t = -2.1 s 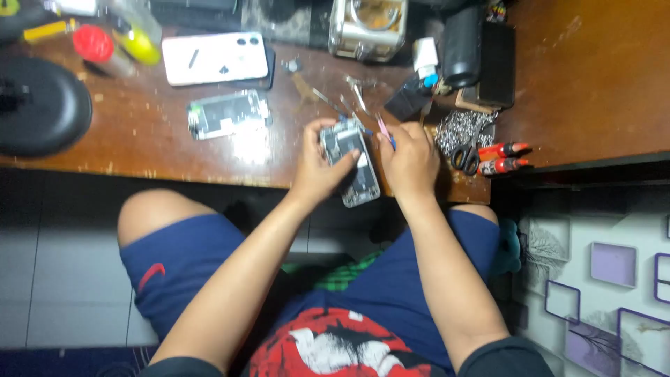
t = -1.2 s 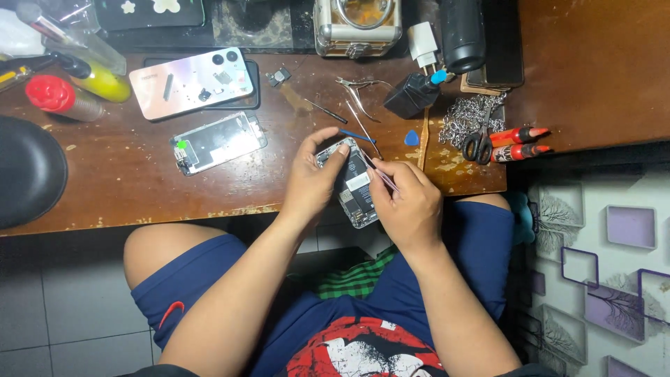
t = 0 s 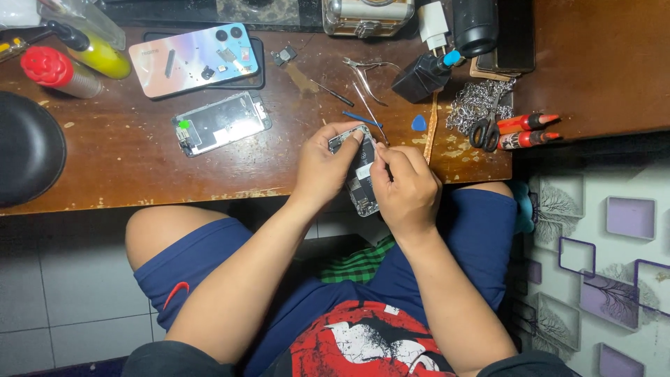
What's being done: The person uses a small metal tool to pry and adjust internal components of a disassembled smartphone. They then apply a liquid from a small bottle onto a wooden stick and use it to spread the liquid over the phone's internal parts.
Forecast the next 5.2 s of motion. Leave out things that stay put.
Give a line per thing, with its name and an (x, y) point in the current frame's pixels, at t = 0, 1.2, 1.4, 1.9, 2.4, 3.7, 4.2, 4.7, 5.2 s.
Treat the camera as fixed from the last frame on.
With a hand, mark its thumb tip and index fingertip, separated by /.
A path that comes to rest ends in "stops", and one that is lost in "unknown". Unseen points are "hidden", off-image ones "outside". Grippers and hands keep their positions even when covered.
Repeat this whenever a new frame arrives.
opened smartphone body with exposed battery: (359, 172) (360, 166) (351, 161) (333, 160) (340, 164) (356, 174) stops
pink tweezers: (381, 155) (404, 149) (410, 133) (403, 113) stops
short dark screwdriver: hidden hidden hidden (371, 144) (421, 128) (391, 133) stops
left hand: (358, 132)/(360, 124) (353, 129)/(355, 117) (347, 133)/(336, 118) (335, 126)/(323, 109) (332, 127)/(335, 112) (360, 152)/(351, 126) (361, 153)/(353, 127) (365, 154)/(357, 126) (369, 154)/(361, 125)
right hand: (382, 148)/(378, 152) (397, 141)/(399, 134) (405, 129)/(407, 122) (374, 148)/(371, 142) (420, 131)/(419, 124) (387, 136)/(403, 124) (385, 135)/(398, 123) (391, 133)/(389, 116) (398, 134)/(392, 115)

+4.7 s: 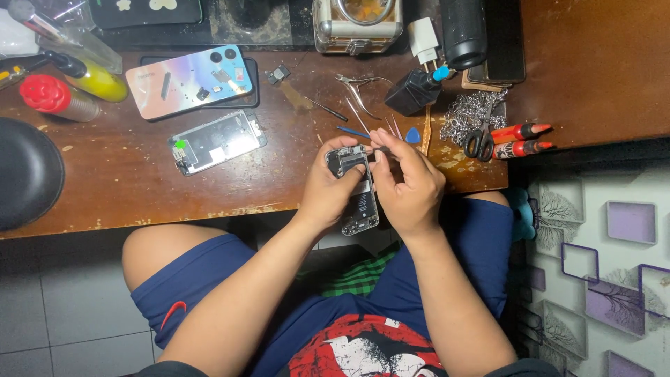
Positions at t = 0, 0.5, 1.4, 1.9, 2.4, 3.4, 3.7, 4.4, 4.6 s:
opened smartphone body with exposed battery: (353, 191) (353, 191) (354, 191) (353, 191) (346, 185) (340, 182) stops
short dark screwdriver: (382, 149) (380, 149) (383, 151) (388, 149) (381, 165) hidden hidden hidden hidden
thin silver metal pry tool: (358, 116) (358, 116) (358, 116) (358, 116) (358, 116) (379, 123) (385, 132) (372, 144) (380, 143)
left hand: (360, 168)/(351, 141) (364, 168)/(355, 140) (361, 168)/(354, 142) (364, 169)/(357, 142) (353, 162)/(343, 135) (344, 157)/(336, 132) (343, 155)/(332, 131) (330, 134)/(335, 133) (340, 137)/(344, 134)
right hand: (383, 149)/(381, 132) (390, 150)/(383, 131) (382, 154)/(388, 132) (390, 149)/(398, 129) (379, 163)/(371, 152) (403, 144)/(403, 140) (411, 149)/(406, 152) (398, 149)/(394, 151) (381, 146)/(378, 138)

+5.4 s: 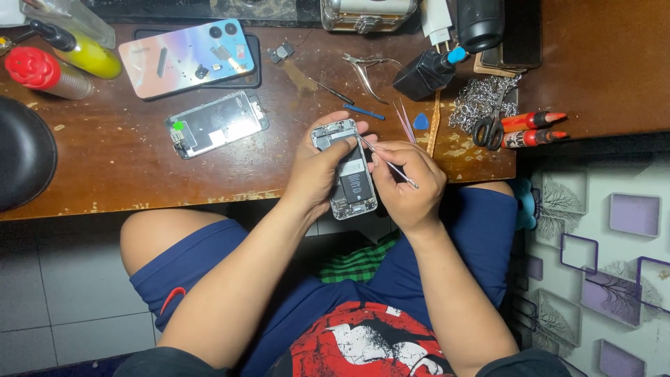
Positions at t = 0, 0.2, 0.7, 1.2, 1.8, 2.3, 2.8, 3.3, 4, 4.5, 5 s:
opened smartphone body with exposed battery: (345, 170) (345, 169) (345, 168) (345, 169) (344, 167) (344, 166) (343, 165) (343, 166) (344, 166) (321, 154) (272, 153)
thin silver metal pry tool: (390, 163) (390, 162) (387, 163) (387, 163) (386, 164) (384, 166) (381, 170) (382, 169) (380, 169) (384, 146) (321, 107)
left hand: (355, 141)/(347, 114) (355, 141)/(347, 114) (353, 141)/(347, 114) (355, 138)/(347, 114) (354, 135)/(346, 112) (354, 134)/(346, 112) (354, 135)/(345, 110) (355, 135)/(346, 111) (355, 134)/(347, 111) (328, 124)/(314, 99) (262, 113)/(252, 97)
right hand: (377, 149)/(377, 152) (377, 148)/(377, 151) (374, 150)/(375, 152) (375, 151)/(376, 152) (376, 152)/(376, 153) (371, 153)/(372, 155) (370, 154)/(368, 156) (368, 154)/(370, 157) (370, 153)/(368, 155) (383, 137)/(373, 133) (324, 130)/(326, 121)

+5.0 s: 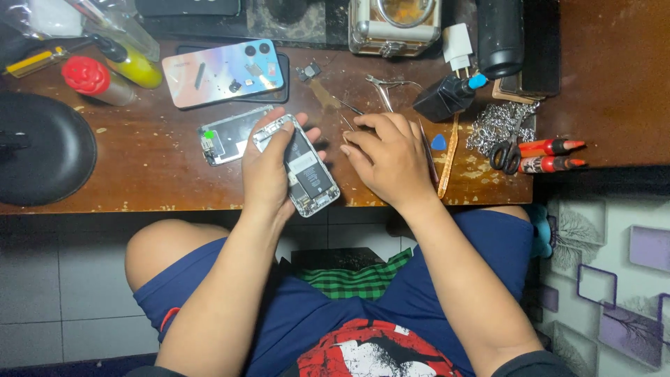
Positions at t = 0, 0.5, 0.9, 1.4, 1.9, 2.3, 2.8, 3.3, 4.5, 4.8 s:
opened smartphone body with exposed battery: (297, 165) (292, 184) (305, 189) (303, 189) (302, 189) (301, 188) (328, 207) (318, 218) (305, 195) (313, 191)
thin silver metal pry tool: (349, 125) hidden hidden hidden hidden hidden hidden (341, 137) hidden hidden
left hand: (292, 127)/(283, 112) (272, 135)/(278, 129) (287, 141)/(297, 136) (285, 142)/(295, 137) (283, 142)/(295, 135) (249, 137)/(294, 133) (280, 152)/(331, 150) (278, 165)/(329, 159) (254, 140)/(307, 140) (273, 138)/(315, 134)
right hand: (347, 146)/(350, 138) (289, 105)/(294, 75) (286, 109)/(291, 81) (293, 92)/(290, 78) (296, 70)/(288, 64) (289, 64)/(295, 69) (280, 114)/(282, 112) (254, 149)/(254, 146) (240, 103)/(233, 80) (244, 108)/(236, 77)

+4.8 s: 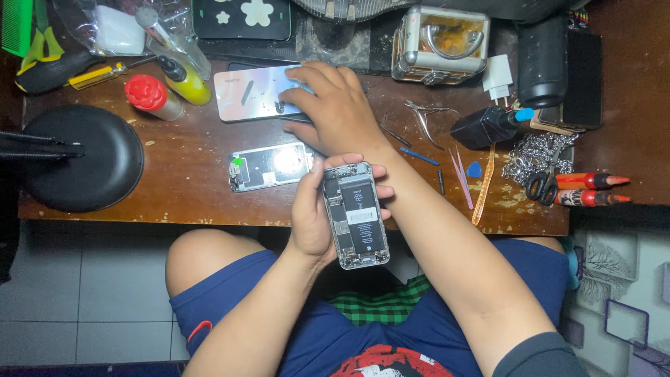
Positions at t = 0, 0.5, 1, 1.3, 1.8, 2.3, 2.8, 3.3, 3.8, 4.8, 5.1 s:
opened smartphone body with exposed battery: (356, 216) (377, 211) (381, 205) (383, 203) (378, 198) (372, 183) (377, 179) (379, 178) (392, 172) (388, 201) (389, 199)
thin silver metal pry tool: hidden (397, 159) (410, 164) (411, 152) stops
left hand: (319, 162)/(360, 159) (384, 171)/(384, 158) (333, 153)/(381, 148) (324, 153)/(385, 146) (321, 150)/(377, 140) (322, 146)/(359, 130) (325, 149)/(355, 129) (326, 149)/(356, 128) (347, 156)/(354, 133) (391, 203)/(347, 173) (389, 203)/(350, 180)
right hand: (287, 129)/(284, 99) (421, 176)/(411, 168) (408, 198)/(419, 180) (411, 199)/(426, 173) (453, 209)/(439, 236) (374, 242)/(416, 180) (382, 232)/(427, 180) (388, 229)/(427, 186) (412, 210)/(434, 170) (409, 232)/(413, 186) (409, 228)/(418, 181)

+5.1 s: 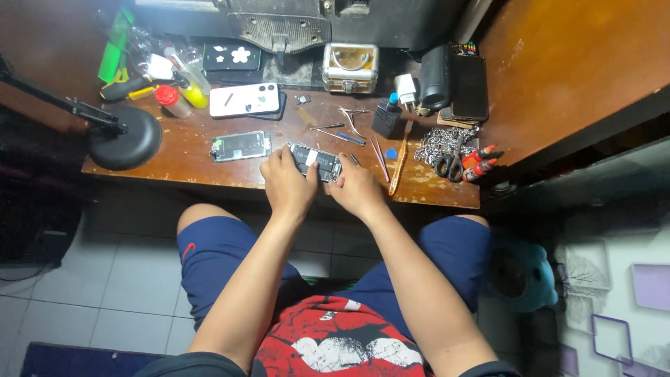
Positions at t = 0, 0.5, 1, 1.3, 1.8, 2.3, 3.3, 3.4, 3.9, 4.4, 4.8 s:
orange wooden-handled brush: (400, 160) (400, 160) (398, 162) (403, 157) (401, 173) (412, 168) (341, 182) (339, 180) (341, 173) (343, 168) (340, 163)
black bottle with blue cap: (386, 117) (386, 117) (386, 117) (386, 117) (386, 117) (386, 117) (387, 113) (392, 110) (422, 109) (460, 157) (418, 160)
left hand: (314, 166)/(285, 148) (318, 176)/(292, 154) (311, 196)/(294, 169) (311, 192)/(296, 165) (324, 202)/(313, 177) (379, 129)/(368, 87) (337, 194)/(344, 193) (335, 192)/(342, 190) (335, 188)/(344, 183) (339, 184)/(348, 179) (336, 180)/(348, 170)
right hand: (330, 186)/(342, 156) (335, 187)/(348, 156) (399, 159)/(410, 162) (392, 161)/(402, 167) (399, 192)/(403, 194) (419, 190)/(416, 191) (368, 118)/(405, 91) (379, 114)/(412, 87) (434, 107)/(477, 70) (528, 120)/(478, 79) (414, 138)/(428, 91)

